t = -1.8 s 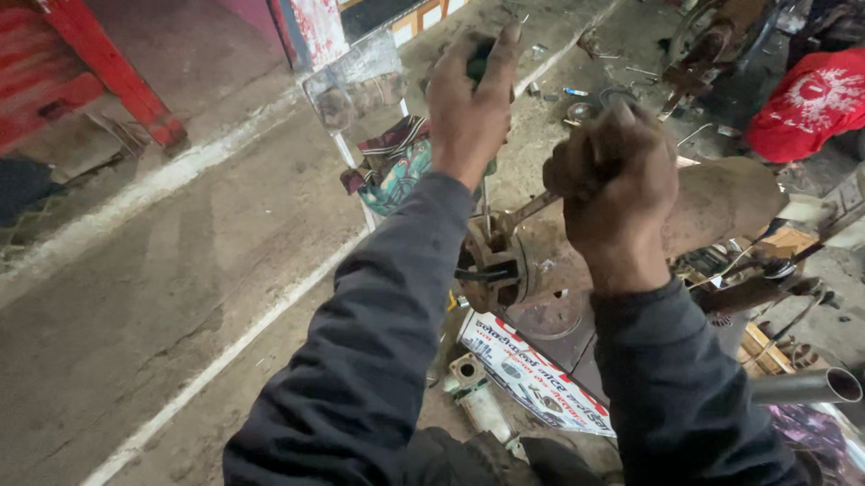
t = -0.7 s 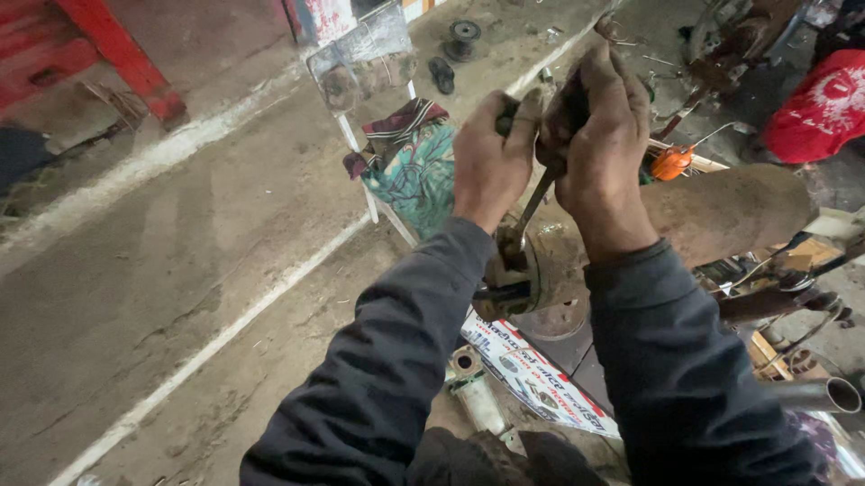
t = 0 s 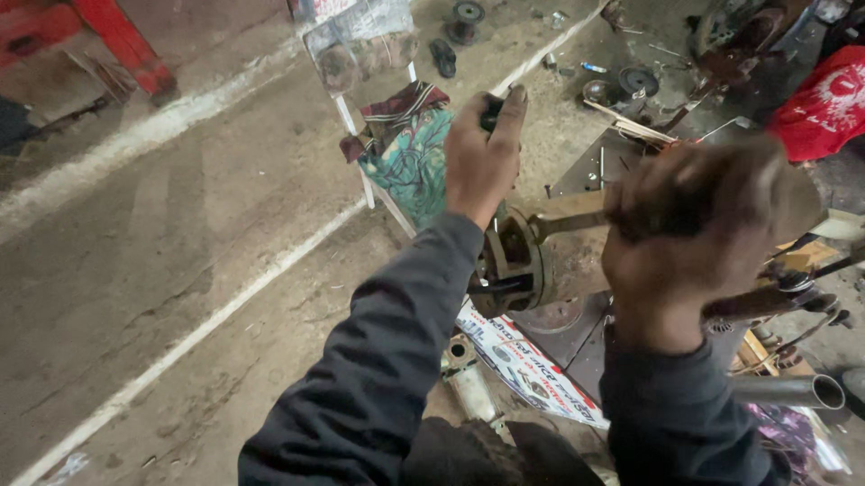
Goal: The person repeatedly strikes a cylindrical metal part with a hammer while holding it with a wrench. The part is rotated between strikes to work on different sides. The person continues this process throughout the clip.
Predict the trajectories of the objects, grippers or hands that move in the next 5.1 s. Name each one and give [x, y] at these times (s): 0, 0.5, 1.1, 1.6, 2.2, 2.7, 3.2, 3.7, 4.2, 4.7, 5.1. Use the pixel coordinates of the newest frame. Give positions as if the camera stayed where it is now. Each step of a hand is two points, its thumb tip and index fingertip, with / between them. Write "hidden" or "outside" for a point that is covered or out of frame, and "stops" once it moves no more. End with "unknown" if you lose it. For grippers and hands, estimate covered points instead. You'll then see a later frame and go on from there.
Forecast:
steel open-ended wrench: [595, 219] [531, 229] [490, 233] [488, 267] [489, 287] [485, 200] [451, 140] [429, 168] [422, 220] [429, 268] [473, 312]
green-handled screwdriver: [493, 113] [475, 187] hidden hidden hidden hidden hidden hidden hidden hidden hidden
rusty cylindrical motor housing: [588, 246] [588, 246] [588, 246] [588, 246] [588, 246] [588, 246] [588, 246] [588, 246] [588, 246] [572, 234] [569, 247]
left hand: [519, 92]/[509, 120] [489, 83]/[483, 118] [474, 102]/[466, 100] [464, 113]/[453, 101] [467, 107]/[446, 108] [452, 83]/[447, 63] [441, 79]/[436, 57] [444, 76]/[434, 74] [432, 76]/[421, 75] [414, 86]/[400, 80] [436, 69]/[408, 53]
right hand: [778, 154]/[708, 183] [646, 227]/[597, 234] [505, 249]/[540, 279] [476, 296]/[515, 329] [475, 341]/[514, 366] [558, 164]/[580, 183] [466, 34]/[474, 52] [431, 95]/[463, 102] [432, 210]/[483, 233] [422, 318]/[457, 355] [501, 357]/[537, 376]

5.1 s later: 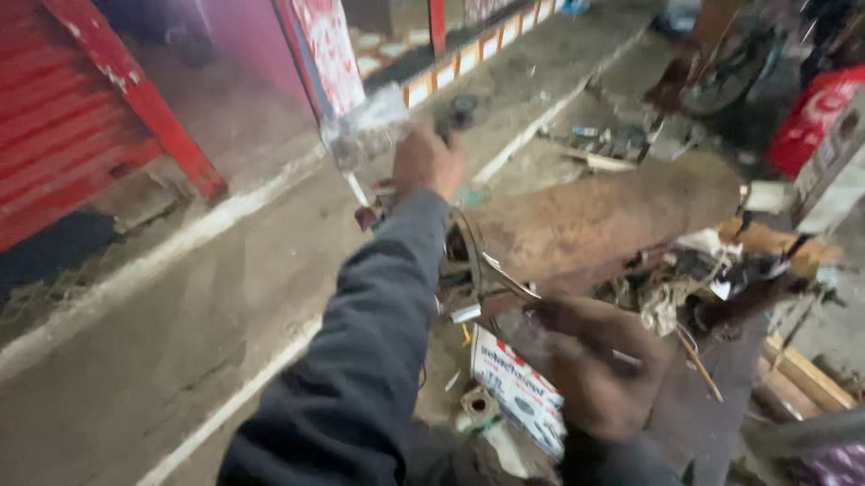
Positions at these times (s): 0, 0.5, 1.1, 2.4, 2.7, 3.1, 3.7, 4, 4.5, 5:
steel open-ended wrench: [520, 289] [482, 206] [477, 193] [459, 190] [458, 197] [453, 209] [451, 250] [467, 252] [468, 197] [452, 169]
green-handled screwdriver: hidden hidden hidden hidden hidden hidden hidden hidden [397, 91] [305, 168]
rusty cylindrical motor housing: [595, 227] [580, 198] [580, 198] [573, 208] [580, 206] [579, 204] [563, 216] [573, 214] [573, 191] [575, 192]
left hand: [455, 129]/[432, 123] [454, 132]/[442, 123] [459, 137]/[451, 135] [467, 139]/[461, 130] [475, 134]/[466, 124] [474, 130]/[468, 121] [466, 139]/[453, 134] [471, 130]/[460, 112] [423, 56]/[414, 24] [333, 139]/[326, 124]
right hand: [554, 324]/[591, 338] [503, 154]/[521, 162] [479, 123]/[492, 143] [456, 154]/[487, 161] [464, 171]/[497, 182] [466, 193]/[496, 202] [461, 284]/[492, 305] [489, 292]/[508, 307] [487, 140]/[482, 154] [419, 93]/[423, 105]

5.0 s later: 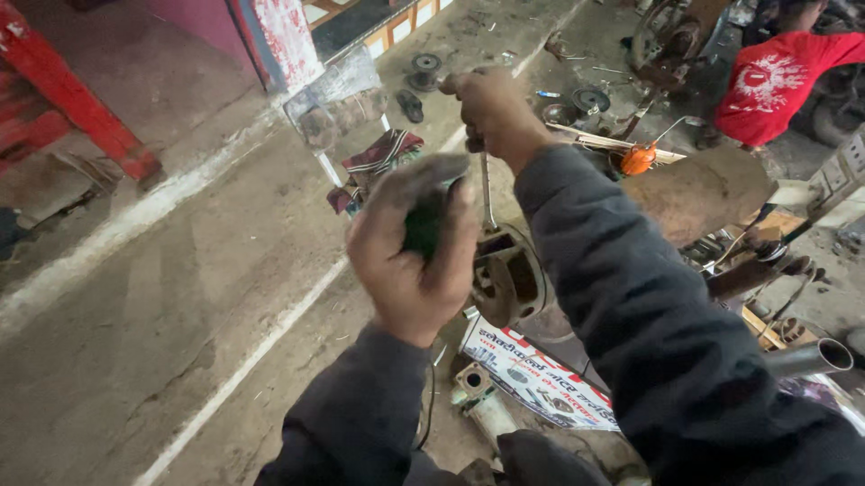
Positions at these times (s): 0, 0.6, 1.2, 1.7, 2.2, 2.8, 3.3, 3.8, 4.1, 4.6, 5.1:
steel open-ended wrench: [484, 169] [593, 206] [612, 259] [557, 224] [523, 208] [549, 275] [647, 282] [549, 207] [551, 251] [620, 299] [543, 202]
green-handled screwdriver: [426, 227] [511, 218] [522, 176] [484, 139] [475, 123] hidden hidden hidden hidden hidden hidden
rusty cylindrical motor housing: [655, 209] [606, 247] [672, 224] stops
left hand: [460, 191]/[451, 174] [547, 190]/[542, 177] [540, 167]/[544, 146] [496, 126]/[492, 116] [490, 124]/[482, 113] [479, 129]/[466, 127] [468, 118]/[446, 115] [475, 124]/[462, 112] [482, 134]/[464, 124] [475, 124]/[451, 105] [485, 124]/[468, 106]
right hand: [447, 84]/[451, 97] [738, 95]/[694, 129] [767, 176]/[727, 187] [615, 118]/[605, 138] [542, 78]/[521, 128] [582, 279]/[586, 244] outside/[786, 374] [596, 71]/[578, 133] [564, 195]/[580, 224] [721, 355]/[696, 361] [575, 62]/[572, 128]

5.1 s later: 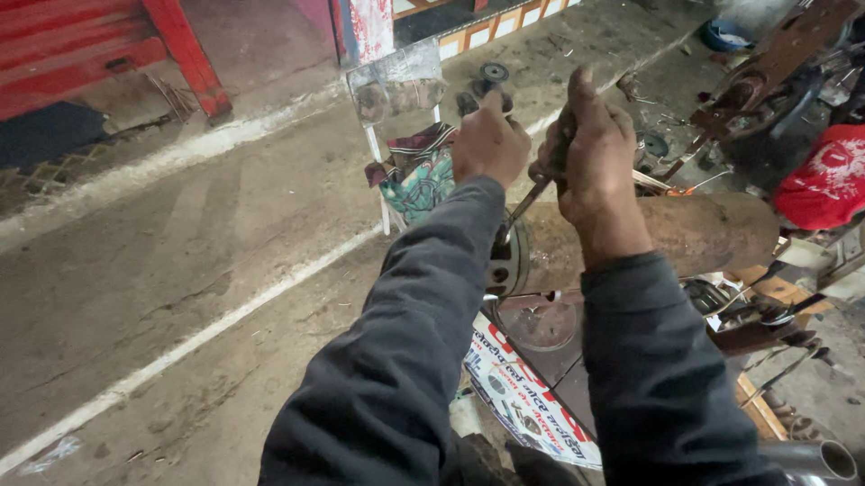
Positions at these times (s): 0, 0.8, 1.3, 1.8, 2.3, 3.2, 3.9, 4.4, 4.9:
steel open-ended wrench: [535, 190] [524, 274] [539, 224] [528, 184] [525, 182] [523, 232] [518, 251] [514, 262] [557, 244]
left hand: [513, 120]/[502, 101] [514, 124]/[495, 105] [514, 124]/[505, 103] [512, 121]/[509, 106] [512, 126]/[500, 109] [509, 122]/[497, 108] [495, 131]/[482, 130] [504, 119]/[490, 104] [514, 109]/[505, 91]
right hand: [589, 67]/[576, 128] [532, 323]/[554, 339] [610, 139]/[595, 177] [587, 65]/[568, 118] [574, 61]/[557, 111] [629, 209]/[593, 233] [526, 282]/[567, 317] [508, 314]/[544, 347] [630, 234]/[642, 262]

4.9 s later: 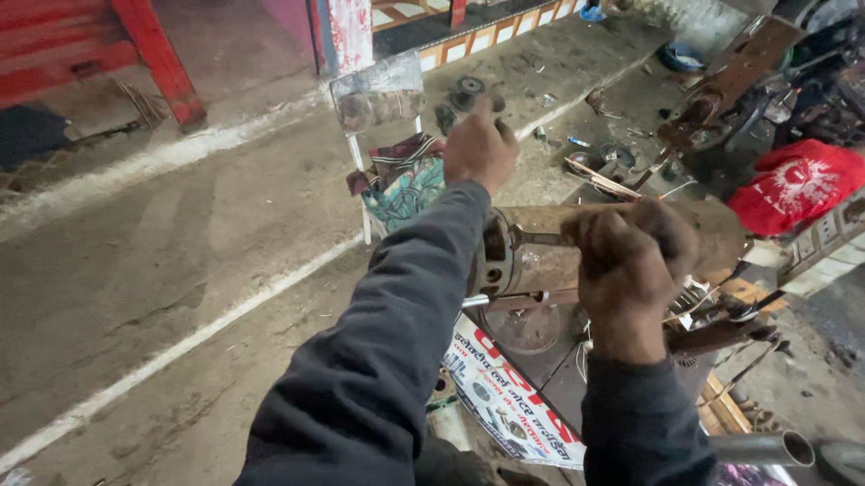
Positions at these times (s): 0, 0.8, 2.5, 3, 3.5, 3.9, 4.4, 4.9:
steel open-ended wrench: [554, 239] [524, 192] [511, 237] [524, 271] [513, 219] [492, 169] [538, 205] [624, 271]
green-handled screwdriver: hidden hidden hidden hidden [480, 194] [440, 145] [494, 211] [524, 195]
rusty cylindrical motor housing: [574, 247] [574, 247] [574, 247] [574, 247] [632, 244] [617, 217] [553, 231] [617, 239]
left hand: [504, 119]/[495, 102] [509, 127]/[502, 102] [473, 146]/[451, 138] [508, 137]/[493, 115] [510, 91]/[500, 42] [475, 118]/[468, 97] [530, 194]/[531, 171] [542, 191]/[549, 170]
right hand: [620, 227]/[630, 253] [541, 96]/[545, 117] [500, 256]/[533, 285] [532, 278]/[564, 302] [531, 136]/[532, 158] [486, 74]/[482, 81] [626, 70]/[619, 98] [809, 255]/[737, 252]

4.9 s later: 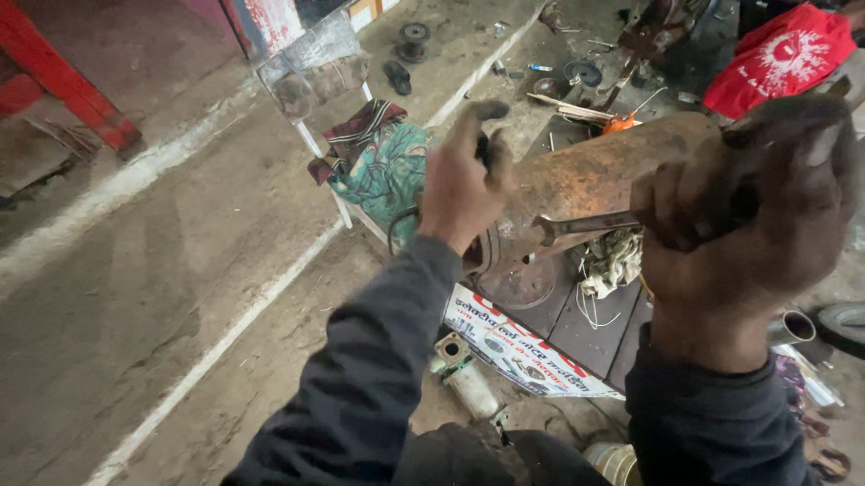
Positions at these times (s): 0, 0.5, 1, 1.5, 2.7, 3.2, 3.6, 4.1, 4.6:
steel open-ended wrench: [608, 221] [511, 175] [487, 182] [504, 216] [483, 181] [501, 232] [511, 178] [478, 144] [470, 159]
green-handled screwdriver: [484, 151] [444, 179] [448, 182] hidden hidden hidden hidden hidden hidden
left hand: [502, 142]/[506, 116] [443, 88]/[437, 76] [451, 87]/[441, 70] [435, 89]/[425, 89] [438, 84]/[428, 74] [423, 93]/[399, 83] [442, 84]/[421, 64] [443, 80]/[419, 57] [435, 80]/[414, 69]
right hand: [823, 163]/[735, 173] [604, 65]/[574, 86] [527, 56]/[497, 89] [535, 240]/[526, 236] [520, 106]/[507, 141] [537, 324]/[531, 321] [610, 133]/[597, 154] [504, 41]/[497, 51] [483, 58]/[471, 69]

